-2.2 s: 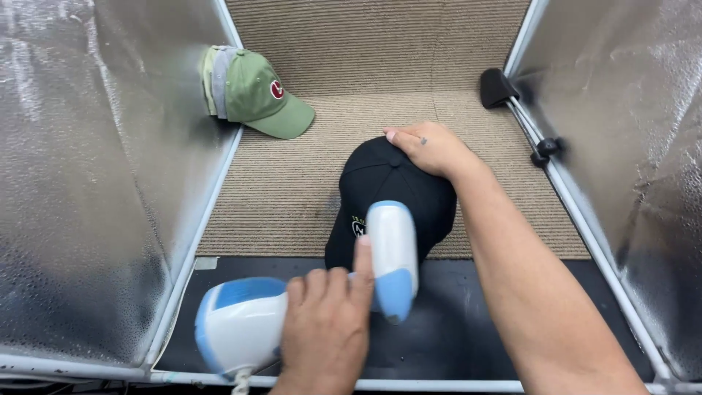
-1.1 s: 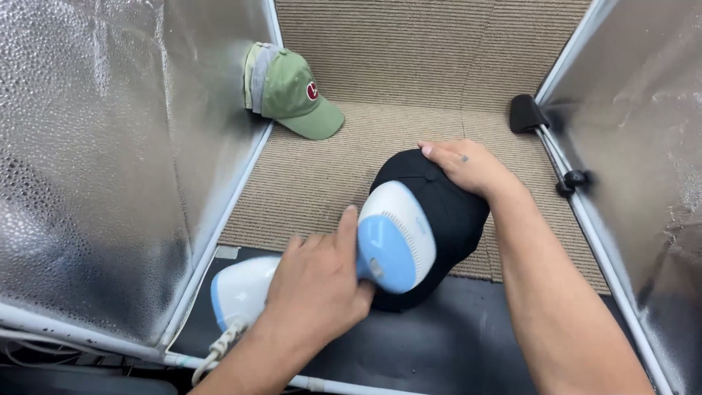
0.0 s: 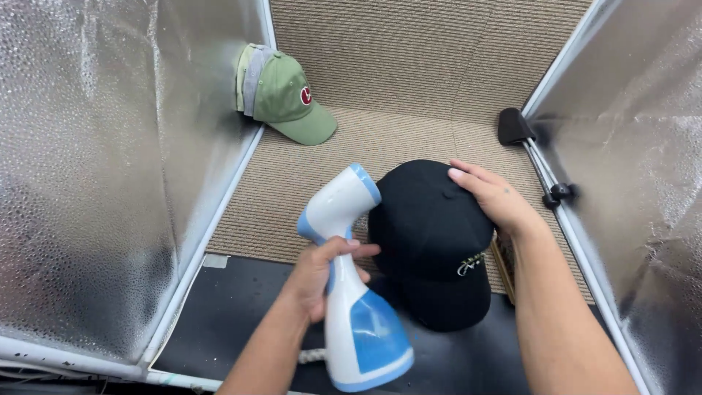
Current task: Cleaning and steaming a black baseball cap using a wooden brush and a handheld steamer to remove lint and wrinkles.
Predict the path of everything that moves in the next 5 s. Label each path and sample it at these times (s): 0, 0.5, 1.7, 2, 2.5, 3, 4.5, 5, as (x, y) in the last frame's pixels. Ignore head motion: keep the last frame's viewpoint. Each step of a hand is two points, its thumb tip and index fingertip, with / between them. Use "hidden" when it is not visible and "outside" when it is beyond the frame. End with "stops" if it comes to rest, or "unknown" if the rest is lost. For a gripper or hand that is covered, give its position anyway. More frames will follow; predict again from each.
white and blue handheld steamer: (348, 280) (307, 244) (337, 147) (321, 163) (315, 168) (313, 171) (337, 311) (318, 263)
left hand: (360, 245)/(358, 242) (351, 239)/(318, 203) (366, 156)/(365, 156) (354, 173)/(353, 171) (348, 174)/(348, 168) (351, 186)/(350, 172) (364, 291)/(357, 295) (350, 235)/(339, 241)
right hand: (450, 171)/(450, 160) (427, 160)/(423, 156) (436, 158)/(425, 166) (440, 156)/(427, 161) stops

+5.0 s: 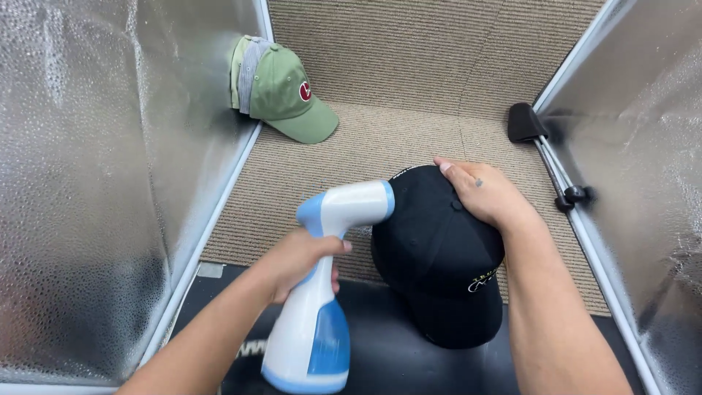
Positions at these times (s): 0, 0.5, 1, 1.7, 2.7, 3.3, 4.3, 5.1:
black baseball cap: (441, 252) (440, 254) (438, 253) (433, 254) (411, 249) (405, 254) (411, 254) (412, 255)
white and blue handheld steamer: (318, 280) (284, 222) (251, 165) stops
wooden bristle brush: hidden (514, 292) (514, 292) hidden (543, 265) (444, 208) (455, 162) (464, 167)
left hand: (353, 248)/(341, 252) (335, 200)/(284, 173) (270, 156)/(224, 152) (412, 262)/(371, 227) (379, 310)/(354, 293) (389, 317)/(375, 298) (384, 318)/(373, 301) (386, 319)/(377, 303)
right hand: (447, 163)/(434, 162) (473, 155)/(459, 159) (477, 236)/(481, 186) (464, 231)/(480, 184) (526, 254)/(530, 252) (430, 234)/(429, 198) (449, 157)/(440, 148) (463, 159)/(458, 159)

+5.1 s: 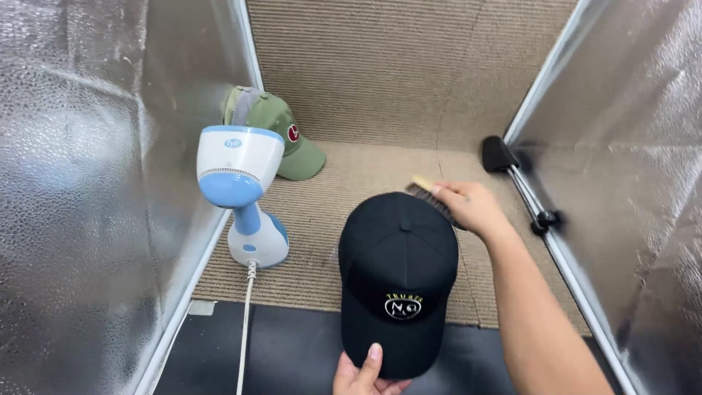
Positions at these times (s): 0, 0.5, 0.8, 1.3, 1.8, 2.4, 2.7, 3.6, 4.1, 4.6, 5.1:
black baseball cap: (398, 282) (399, 281) (397, 286) (398, 288) (400, 279) (396, 283) (391, 283) (412, 289) (397, 300) (396, 279) (399, 278)
wooden bristle brush: (434, 197) (424, 196) (384, 214) (412, 192) (411, 189) (454, 233) (429, 227) (385, 226) (442, 214) (381, 239) (332, 258)
left hand: (375, 347)/(366, 332) (375, 346)/(368, 327) (376, 344)/(364, 323) (375, 351)/(367, 333) (374, 341)/(369, 329) (372, 346)/(363, 330) (373, 345)/(368, 335) (406, 254)/(367, 210) (433, 247)/(435, 224) (351, 196)/(337, 202) (330, 252)/(325, 256)
right hand: (437, 190)/(433, 190) (424, 196)/(428, 204) (392, 232)/(386, 215) (418, 196)/(414, 181) (410, 179)/(415, 186) (430, 206)/(429, 215) (451, 231)/(452, 211) (423, 308)/(431, 266) (376, 306)/(426, 265) stops

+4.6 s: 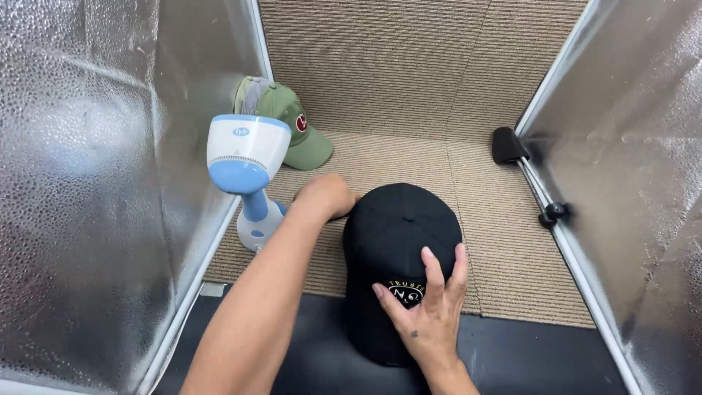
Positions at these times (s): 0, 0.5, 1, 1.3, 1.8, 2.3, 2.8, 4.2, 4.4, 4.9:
wooden bristle brush: (386, 230) (338, 249) (368, 218) (341, 212) (367, 190) (346, 203) (385, 178) (445, 200) (349, 207) (378, 171)
left hand: (358, 187)/(344, 193) (335, 242)/(331, 246) (377, 245)/(366, 220) (354, 227)/(347, 207) (367, 204)/(358, 191) (346, 211)/(348, 213) (391, 192)/(390, 179) (433, 199)/(439, 190) (374, 196)/(370, 200) (393, 193)/(380, 189)

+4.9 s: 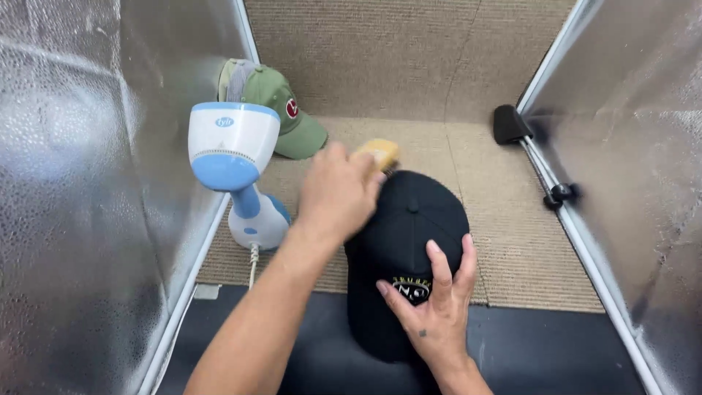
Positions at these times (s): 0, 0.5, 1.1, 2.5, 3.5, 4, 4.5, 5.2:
wooden bristle brush: (373, 160) (345, 192) (436, 181) (386, 292) (418, 175) (420, 179) (471, 232) (443, 251)
left hand: (391, 183)/(376, 180) (347, 186)/(340, 188) (425, 187)/(427, 176) (386, 323)/(378, 285) (391, 241)/(368, 216) (391, 241)/(370, 224) (389, 240)/(371, 225) (392, 181)/(397, 170)
right hand: (382, 289)/(430, 249) (380, 290)/(428, 250) (382, 290)/(430, 251) (409, 341)/(415, 278) (417, 175)/(416, 172) (426, 191)/(424, 178) (441, 201)/(444, 205) (466, 266)/(471, 247)

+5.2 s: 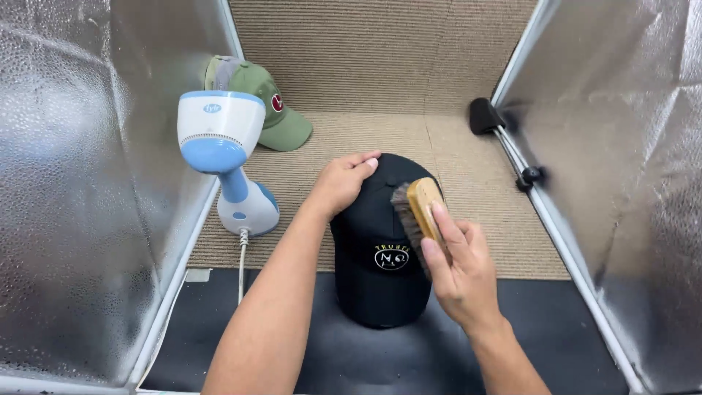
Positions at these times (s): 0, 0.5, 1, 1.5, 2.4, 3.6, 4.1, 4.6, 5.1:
wooden bristle brush: (422, 223) (481, 236) (330, 296) (385, 321) (433, 275) (459, 236) (406, 280) (442, 202) (436, 178)
right hand: (443, 235)/(447, 218) (472, 247)/(486, 223) (332, 315)/(325, 295) (409, 337)/(410, 302) (444, 290)/(452, 265) (459, 265)/(474, 224) (435, 280)/(436, 248) (439, 216)/(455, 193) (445, 183)/(436, 178)

